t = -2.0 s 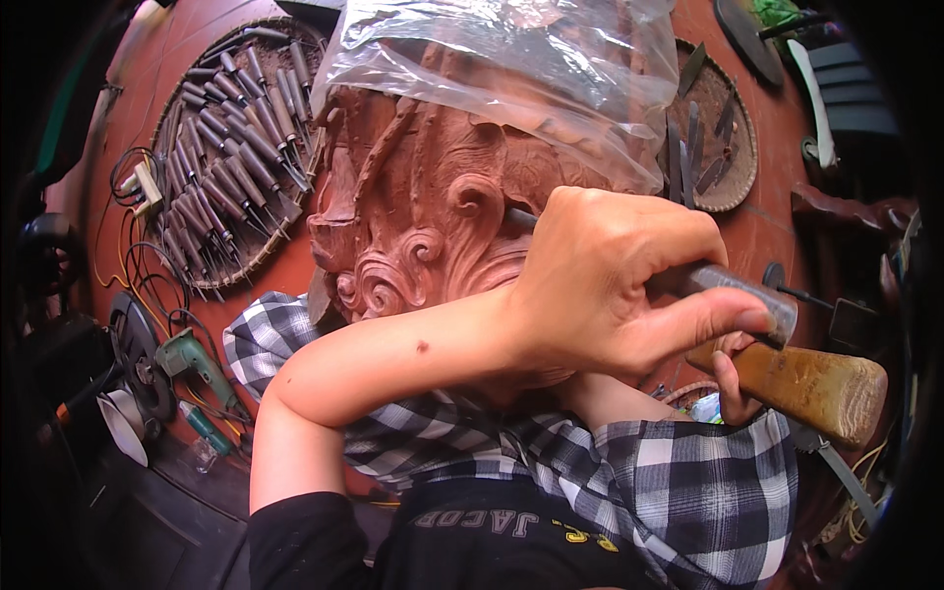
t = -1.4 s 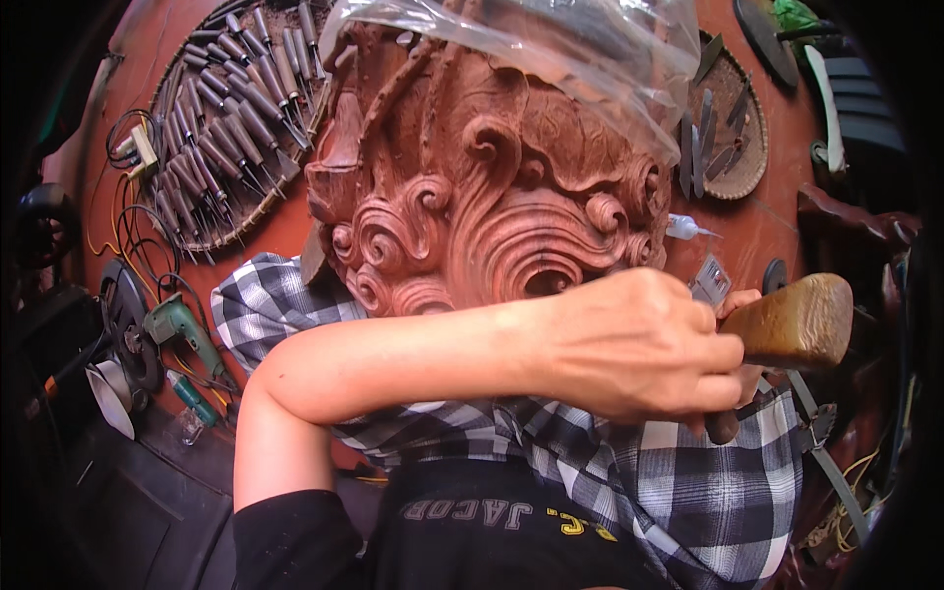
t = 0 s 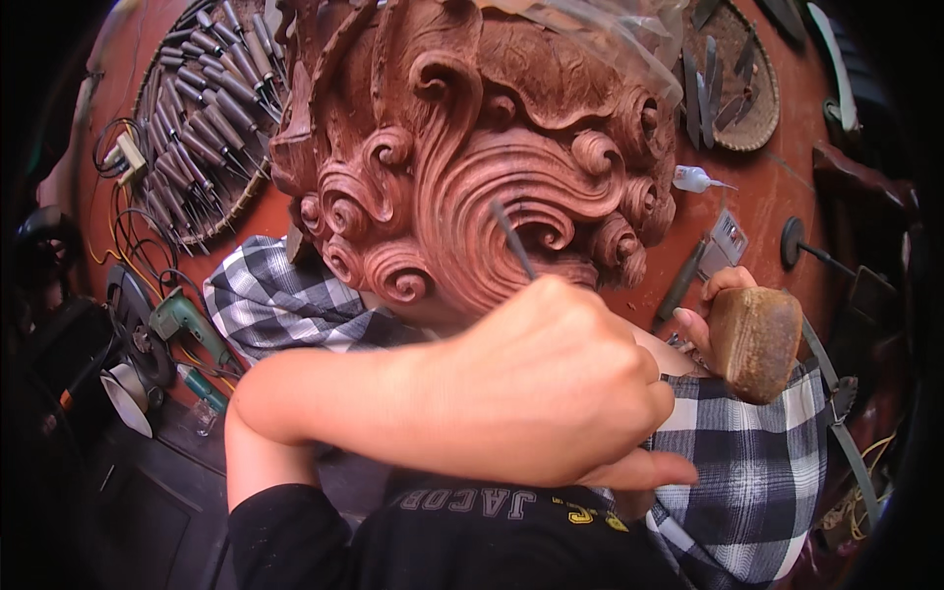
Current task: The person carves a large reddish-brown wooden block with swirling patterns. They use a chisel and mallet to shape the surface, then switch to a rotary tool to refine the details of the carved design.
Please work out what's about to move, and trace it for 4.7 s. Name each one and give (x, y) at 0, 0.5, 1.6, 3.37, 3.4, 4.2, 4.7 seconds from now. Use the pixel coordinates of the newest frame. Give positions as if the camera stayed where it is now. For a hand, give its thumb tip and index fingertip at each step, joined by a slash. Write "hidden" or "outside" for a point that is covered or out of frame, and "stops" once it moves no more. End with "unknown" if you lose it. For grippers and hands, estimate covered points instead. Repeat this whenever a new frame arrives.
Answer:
wooden-handled chisel: (578, 369) (527, 266) (603, 413) (635, 453) (633, 456) (612, 446) (588, 434)
wooden mallet: (754, 342) (741, 325) (691, 288) (689, 297) (704, 305) (713, 268) (638, 254)
left hand: (648, 462)/(599, 389) (574, 290)/(484, 142) (609, 439)/(595, 397) (645, 471)/(632, 442) (644, 474)/(631, 444) outside outside
right hand: (682, 312)/(704, 298) (670, 333)/(692, 292) (655, 335)/(670, 288) (652, 347)/(665, 302) (654, 350)/(670, 305) (646, 292)/(662, 276) (615, 292)/(620, 289)

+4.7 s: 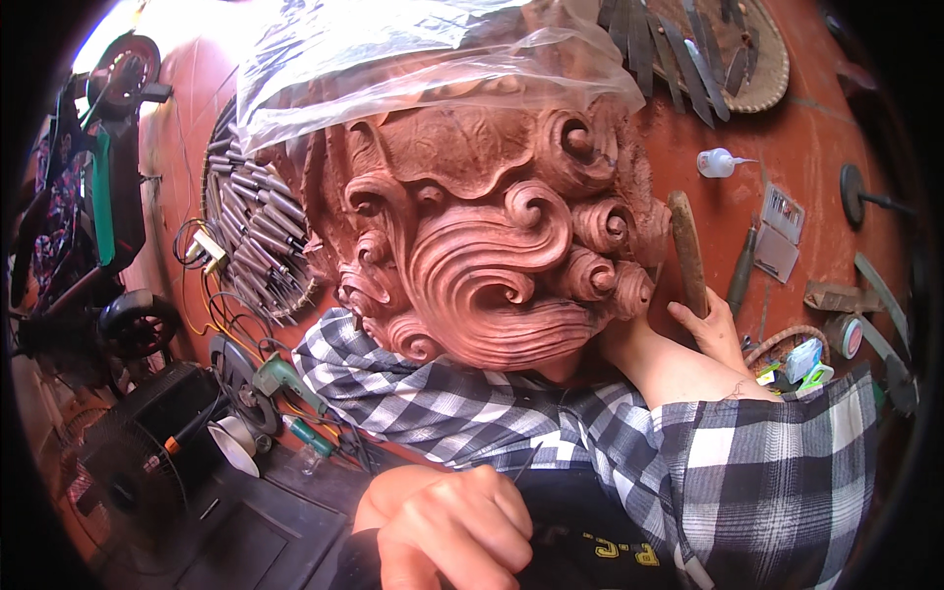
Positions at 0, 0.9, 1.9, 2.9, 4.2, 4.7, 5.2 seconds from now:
wooden-handled chisel: (519, 475) (637, 428) (325, 319) (599, 375) hidden hidden hidden
wooden mallet: (689, 258) (690, 293) (682, 229) stops
dark green rotary tool: (742, 270) (742, 270) (742, 270) (742, 270) (742, 274) (764, 305) (778, 303)
small round-headed rotary bit: hidden hidden hidden hidden hidden (767, 233) (729, 237)
left hand: outside (643, 464)/(655, 413) (320, 332)/(344, 291) (692, 484)/(709, 414) (216, 256)/(206, 263) (768, 356)/(731, 336) (780, 295)/(740, 284)
right hand: (669, 305)/(680, 299) (678, 310)/(684, 308) (678, 315)/(684, 309) (680, 321)/(685, 309) (717, 275)/(745, 286) (727, 312)/(742, 311) (706, 313)/(714, 288)

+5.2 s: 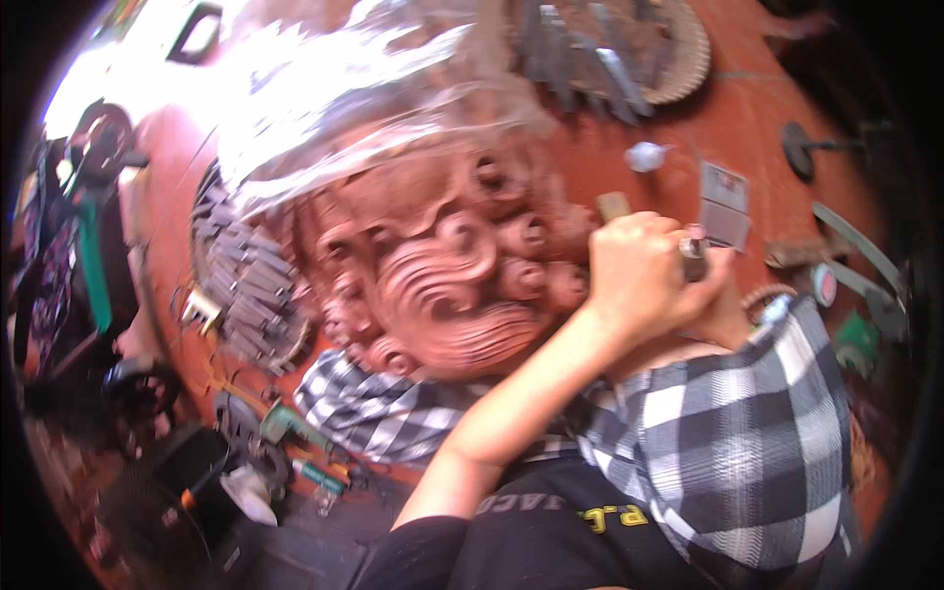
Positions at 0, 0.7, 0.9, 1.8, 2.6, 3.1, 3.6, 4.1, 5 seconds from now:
dark green rotary tool: (692, 261) (663, 255) (664, 261) (647, 267) (639, 264) (646, 264) (642, 262) (641, 260) (689, 239)
small round-headed rotary bit: (657, 219) (623, 234) (704, 235) (895, 260) (716, 239) hidden hidden hidden hidden
pointed metal rotary bit: hidden hidden hidden hidden hidden hidden (664, 235) (655, 236) (727, 191)
left hand: (714, 256)/(674, 258) (658, 259)/(654, 270) (653, 276)/(651, 283) (635, 272)/(625, 285) (637, 278)/(628, 281) (650, 281)/(640, 289) (651, 277)/(640, 288) (653, 274)/(645, 286) (728, 257)/(713, 272)
right hand: (653, 293)/(656, 269) (695, 237)/(678, 200) (647, 241)/(634, 227) (888, 253)/(893, 263) (728, 238)/(729, 233) (707, 235)/(711, 229) (673, 216)/(664, 208) (661, 222)/(657, 216) (747, 162)/(724, 178)

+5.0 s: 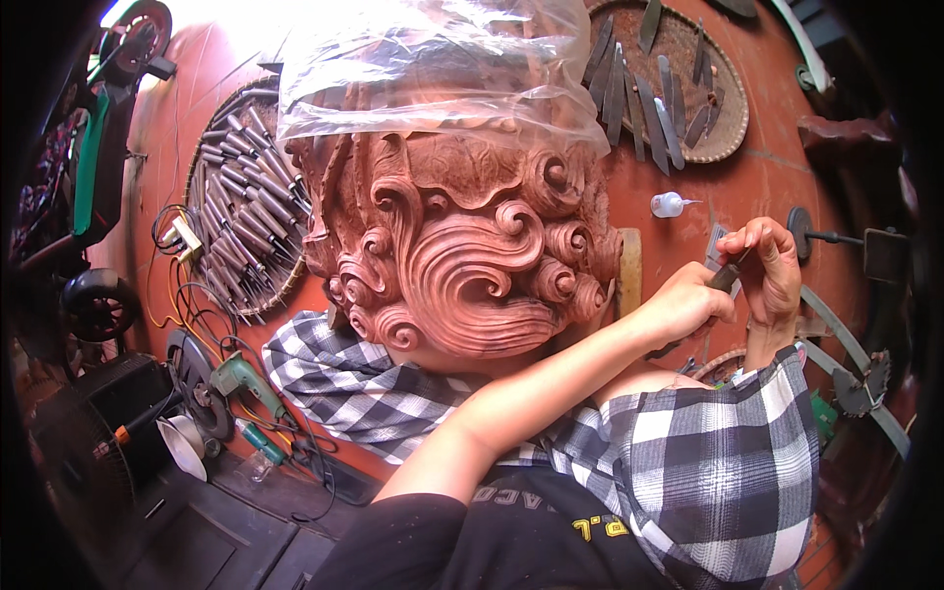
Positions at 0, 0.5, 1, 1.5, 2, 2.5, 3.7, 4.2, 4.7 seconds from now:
dark green rotary tool: (720, 282) (724, 270) (697, 251) (720, 253) (712, 282) (703, 251) (713, 251) (682, 259) (672, 305)
pointed metal rotary bit: (745, 255) (754, 214) (679, 184) hidden hidden hidden (729, 170) (679, 183) (683, 221)
left hand: (727, 313)/(711, 323) (755, 276)/(735, 282) (675, 143)/(677, 148) (723, 124)/(721, 170) (753, 169)/(767, 203) (697, 122)/(686, 130) (733, 259)/(723, 244) (702, 270)/(700, 247) (688, 270)/(690, 265)
right hand: (769, 236)/(745, 244) (762, 270)/(708, 221) (658, 264)/(698, 242) (679, 277)/(700, 264) (699, 335)/(681, 322) (659, 269)/(687, 260) (688, 318)/(674, 284) (643, 299)/(642, 275) (627, 354)/(622, 315)

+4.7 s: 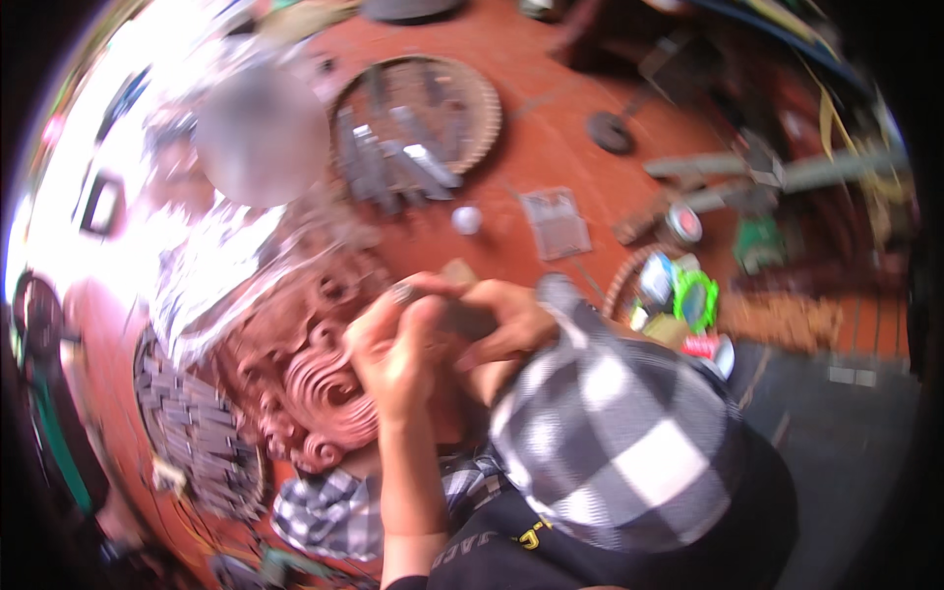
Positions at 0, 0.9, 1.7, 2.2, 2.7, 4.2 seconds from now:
dark green rotary tool: (460, 316) (327, 347) (318, 408) (273, 417) (259, 385) (240, 375)
pointed metal rotary bit: (424, 255) (450, 320) (253, 380) (251, 391) stops
left hand: (431, 291)/(445, 281) (212, 388)/(237, 345) (253, 396)/(299, 340) (253, 399)/(277, 382) (241, 388)/(260, 355) (227, 382)/(239, 367)
right hand: (464, 371)/(443, 347) (629, 324)/(633, 315) (343, 439)/(256, 366) (277, 420)/(260, 386) (261, 393)/(257, 364) (260, 378)/(248, 365)

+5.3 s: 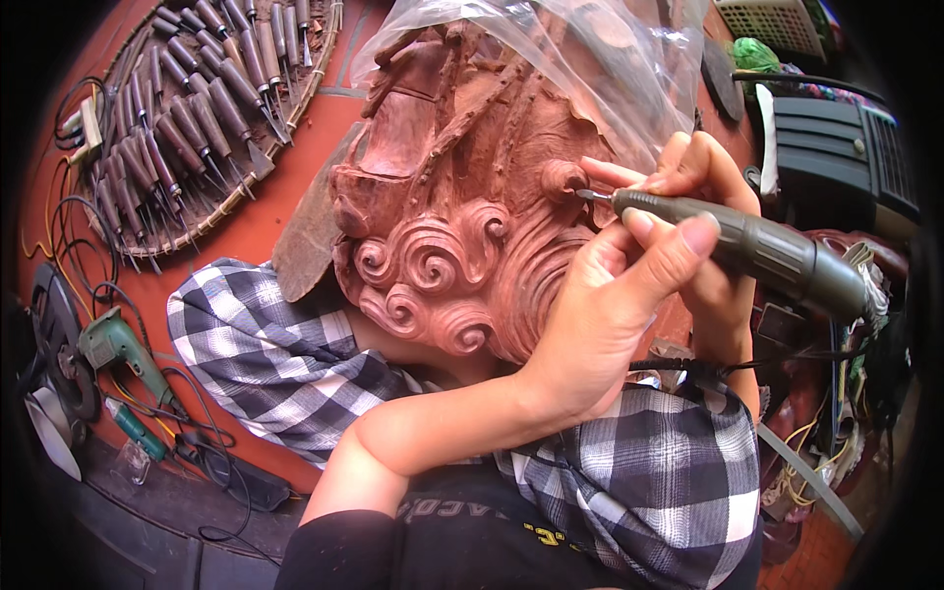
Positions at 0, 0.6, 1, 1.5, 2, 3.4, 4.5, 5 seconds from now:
dark green rotary tool: (742, 245) (722, 249) (695, 301) (668, 325) (622, 334) (658, 311) (653, 313) (653, 317)
pointed metal rotary bit: (587, 193) (578, 176) (586, 182) (582, 202) (563, 186) (564, 192) (558, 201) (543, 204)
left hand: (688, 216)/(705, 206) (675, 218)/(675, 207) (658, 247)/(649, 240) (632, 255)/(623, 220) (590, 263)/(589, 215) (622, 249)/(646, 239) (615, 248)/(640, 222) (603, 256)/(630, 233)
right hand: (634, 209)/(666, 196) (611, 204)/(642, 196) (596, 232)/(633, 214) (591, 232)/(622, 227) (565, 246)/(595, 236) (586, 211)/(627, 193) (578, 218)/(610, 224) (562, 230)/(597, 228)

